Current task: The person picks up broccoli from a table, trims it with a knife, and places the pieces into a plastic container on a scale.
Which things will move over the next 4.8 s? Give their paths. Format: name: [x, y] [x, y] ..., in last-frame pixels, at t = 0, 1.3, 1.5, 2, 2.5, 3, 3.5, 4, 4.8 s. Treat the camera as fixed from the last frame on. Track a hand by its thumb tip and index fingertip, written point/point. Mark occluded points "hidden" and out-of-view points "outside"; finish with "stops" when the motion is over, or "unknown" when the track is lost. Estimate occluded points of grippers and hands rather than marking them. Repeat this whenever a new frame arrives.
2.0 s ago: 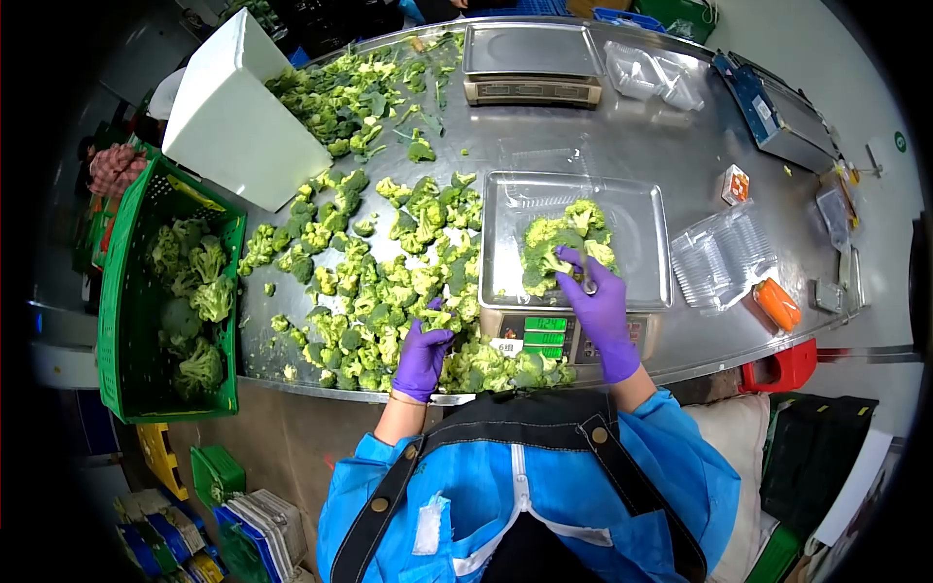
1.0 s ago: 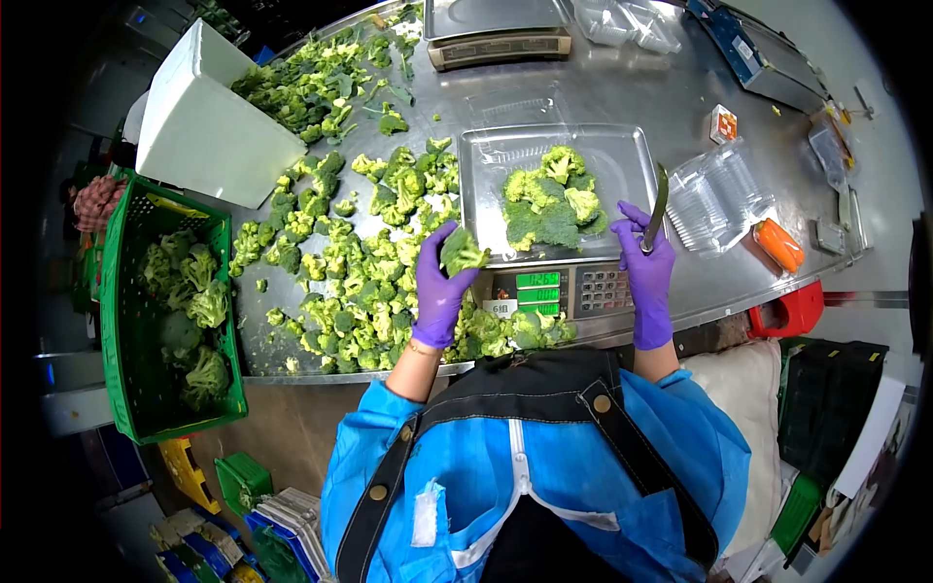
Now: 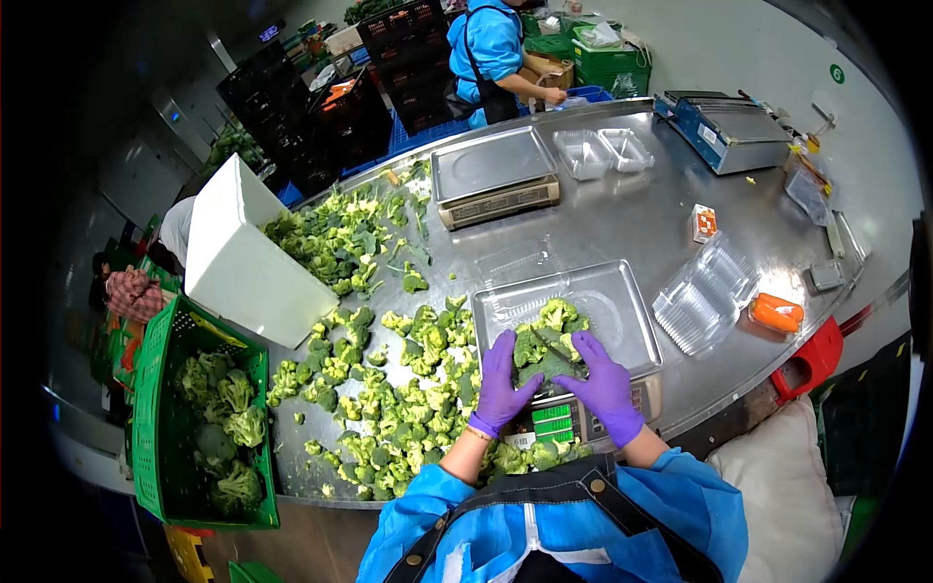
curved knife with wooden handle: [567, 359] [661, 318] [656, 311] [654, 324] [559, 391] [476, 426] [471, 430] [490, 424] [519, 425]
large broccoli floret: hidden [345, 323] [343, 323] [351, 334] [407, 385] [456, 409] [458, 413] [469, 414] [499, 438]
left hand: [540, 376]/[512, 332] [371, 337]/[350, 316] [363, 335]/[355, 325] [354, 350]/[334, 337] [373, 372]/[406, 357] [462, 438]/[460, 385] [463, 437]/[455, 388] [466, 440]/[467, 401] [492, 463]/[505, 424]
right hand: [555, 380]/[576, 334] [634, 323]/[642, 308] [628, 319]/[637, 305] [622, 327]/[622, 311] [533, 410]/[527, 379] [485, 439]/[490, 375] [480, 443]/[487, 375] [482, 434]/[485, 374] [507, 454]/[496, 415]

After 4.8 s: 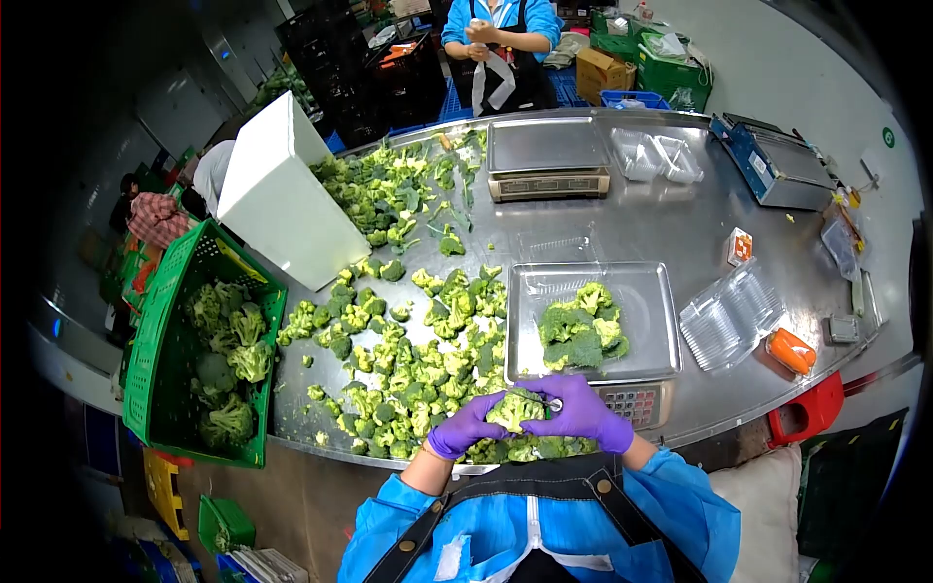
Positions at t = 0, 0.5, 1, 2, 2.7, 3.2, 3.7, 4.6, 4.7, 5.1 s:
curved knife with wooden handle: [542, 399] [602, 343] [641, 323] [671, 316] [677, 320] [686, 325] [669, 320] [650, 316] [638, 303] [645, 309]
large broccoli floret: [516, 411] [566, 342] [580, 316] stops
small cut broccoli piece: hidden [495, 407] [481, 397] [480, 392] [499, 375] hidden hidden [612, 307] [612, 307] [622, 302]
left hand: [506, 434]/[525, 397] [495, 429]/[509, 375] [469, 389]/[486, 371] [478, 386]/[484, 366] [500, 387]/[496, 360] [595, 307]/[618, 282] [591, 298]/[608, 261] [532, 271]/[521, 259] [540, 276]/[528, 261] [585, 325]/[582, 287]
right hand: [525, 427]/[520, 385] [566, 366]/[576, 333] [618, 327]/[633, 296] [649, 332]/[653, 318] [652, 333]/[653, 325] [661, 334]/[662, 325] [648, 331]/[650, 316] [626, 326]/[640, 300] [617, 318]/[632, 289] [618, 316]/[632, 293]

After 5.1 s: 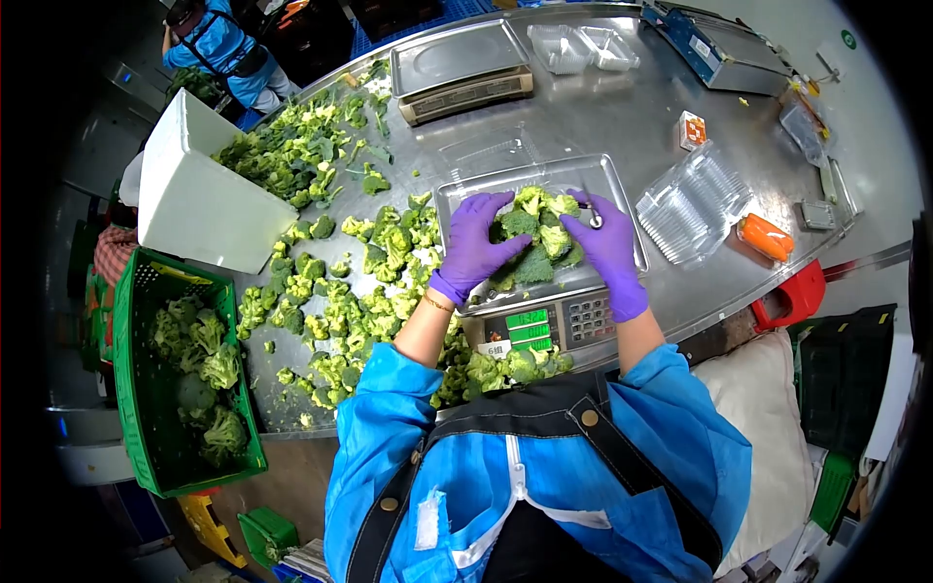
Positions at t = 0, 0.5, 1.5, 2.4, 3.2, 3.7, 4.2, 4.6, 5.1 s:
curved knife with wooden handle: [592, 208] [600, 200] [644, 200] [623, 225] [627, 194] [652, 196] [639, 193] [595, 202] [615, 197]
small cut broccoli piece: [563, 206] [572, 201] [554, 213] [554, 213] [588, 194] [609, 205] [594, 206] [565, 202] [553, 216]
left hand: [525, 239]/[512, 196] [498, 229]/[484, 205] [434, 216]/[422, 206] [494, 259]/[492, 245] [457, 245]/[437, 219] unknown
right hand: [561, 221]/[573, 193] [574, 216]/[587, 192] [611, 216]/[617, 199] [612, 219]/[598, 211] [594, 209]/[604, 188] [613, 215]/[621, 202] [600, 212]/[607, 199] [568, 212]/[577, 191] [585, 211]/[590, 191]

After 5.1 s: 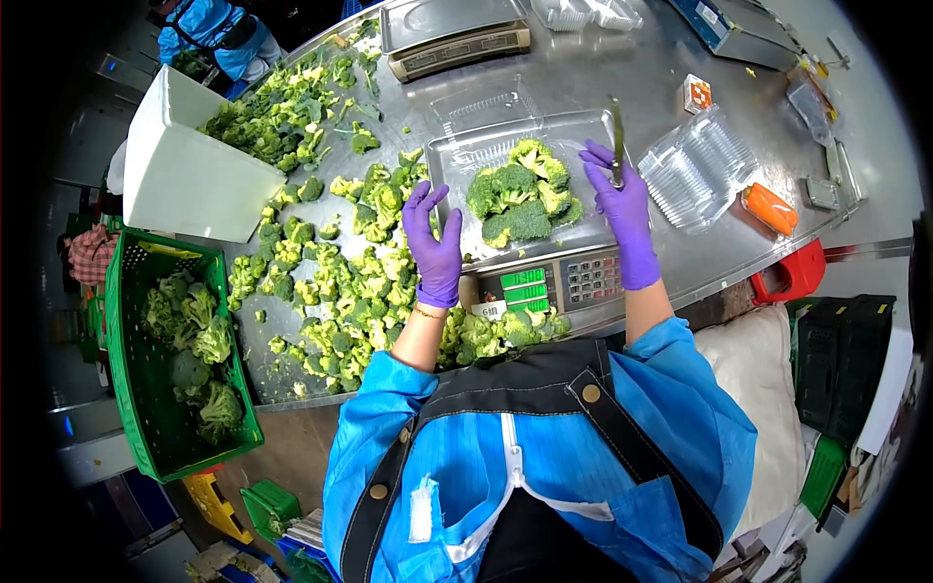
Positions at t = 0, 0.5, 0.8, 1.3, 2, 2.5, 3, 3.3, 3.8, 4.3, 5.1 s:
curved knife with wooden handle: [618, 152] [652, 161] [635, 181] [614, 195] [609, 199] [611, 202] [607, 200] [604, 198] [615, 196] [692, 129] [754, 181]
clear plastic clamshell container: [520, 194] [521, 189] [527, 196] [527, 195] [531, 194] [529, 194] [523, 193] [526, 195] [521, 188] [629, 74] [635, 55]
left hand: [455, 214]/[445, 190] [421, 132]/[443, 143] [474, 178]/[477, 161] [519, 242]/[483, 188] [525, 239]/[524, 207] [527, 246]/[525, 215] [478, 242]/[470, 236] [482, 241]/[472, 237] [467, 206]/[472, 208] [451, 213]/[481, 208] [460, 282]/[483, 271]
right hand: [586, 165]/[590, 145] [618, 173]/[616, 163] [625, 173]/[609, 170] [595, 199]/[590, 187] [593, 219]/[589, 198] [587, 222]/[588, 214] [584, 227]/[589, 217] [584, 227]/[593, 211] [589, 210]/[593, 206] [685, 111]/[668, 105] [730, 189]/[725, 192]

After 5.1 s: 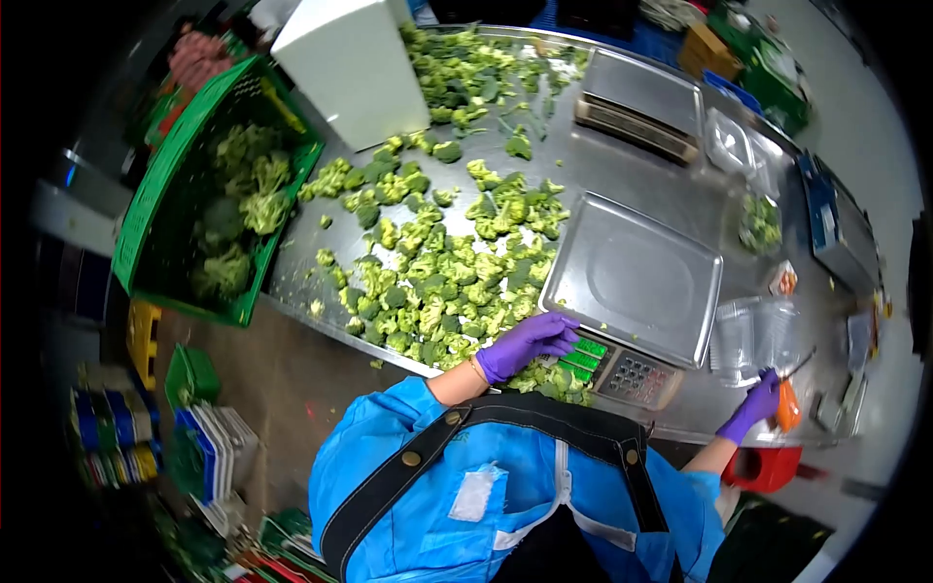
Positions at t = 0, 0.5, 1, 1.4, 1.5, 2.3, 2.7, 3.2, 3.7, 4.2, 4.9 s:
curved knife with wooden handle: [790, 373] [630, 339] [691, 298] [688, 299] [698, 289] [629, 287] [682, 296] [695, 307] [702, 314] [622, 321] [649, 295]
clear plastic clamshell container: [752, 338] [628, 277] stops
round broccoli floret: hidden hidden [388, 166] [391, 161] [381, 156] [573, 295] [633, 292] [618, 281] stops
broccoli floret: hidden hidden hidden hidden hidden [507, 316] [507, 306] [517, 312] [528, 302] [552, 313] [635, 300]
left hand: [557, 320]/[575, 322] [525, 288]/[539, 288] [395, 173]/[377, 154] [396, 166]/[378, 152] [383, 159]/[368, 148] [505, 276]/[546, 289] [490, 269]/[527, 277] [497, 277]/[529, 290] [515, 320]/[535, 289] [543, 333]/[550, 296] [536, 305]/[565, 312]
right hand: [770, 370]/[764, 370] [643, 357]/[642, 331] [675, 307]/[678, 292] [675, 300]/[676, 283] [679, 303]/[680, 289] [595, 297]/[586, 275] [646, 293]/[647, 278] [671, 302]/[680, 284] [669, 309]/[671, 296] [588, 342]/[608, 291] [637, 318]/[664, 281]

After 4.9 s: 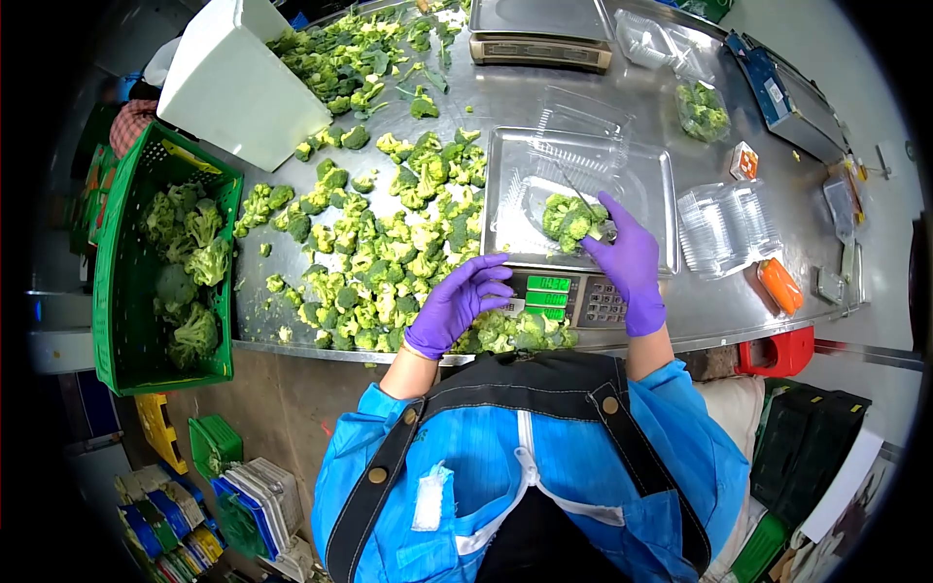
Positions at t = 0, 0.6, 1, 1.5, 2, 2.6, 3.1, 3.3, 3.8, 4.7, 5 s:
curved knife with wooden handle: [592, 213] [642, 217] [605, 216] [617, 215] [611, 221] [599, 205] [493, 245] [522, 243] [644, 232] [597, 241] [613, 238]
dark green broccoli floret: hidden hidden hidden hidden hidden [296, 204] [440, 270] [481, 275] [602, 211] [565, 180] [565, 180]
broccoli floret with pale stem: hidden hidden hidden hidden hidden hidden [431, 316] [466, 327] [483, 254] [531, 242] [520, 233]
left hand: [468, 263]/[504, 259] [469, 264]/[498, 257] [474, 258]/[495, 247] [526, 248]/[516, 214] [315, 222]/[292, 211] [306, 208]/[286, 200] [414, 280]/[461, 262] [452, 280]/[502, 279] [468, 217]/[501, 208] [551, 276]/[528, 202] [495, 231]/[519, 213]
right hand: [586, 242]/[604, 194] [620, 240]/[633, 197] [593, 247]/[601, 199] [592, 234]/[610, 186] [575, 231]/[575, 203] [564, 220]/[563, 200] [478, 279]/[474, 233] [495, 279]/[490, 261] [623, 214]/[605, 206] [554, 243]/[549, 227] [578, 231]/[566, 217]

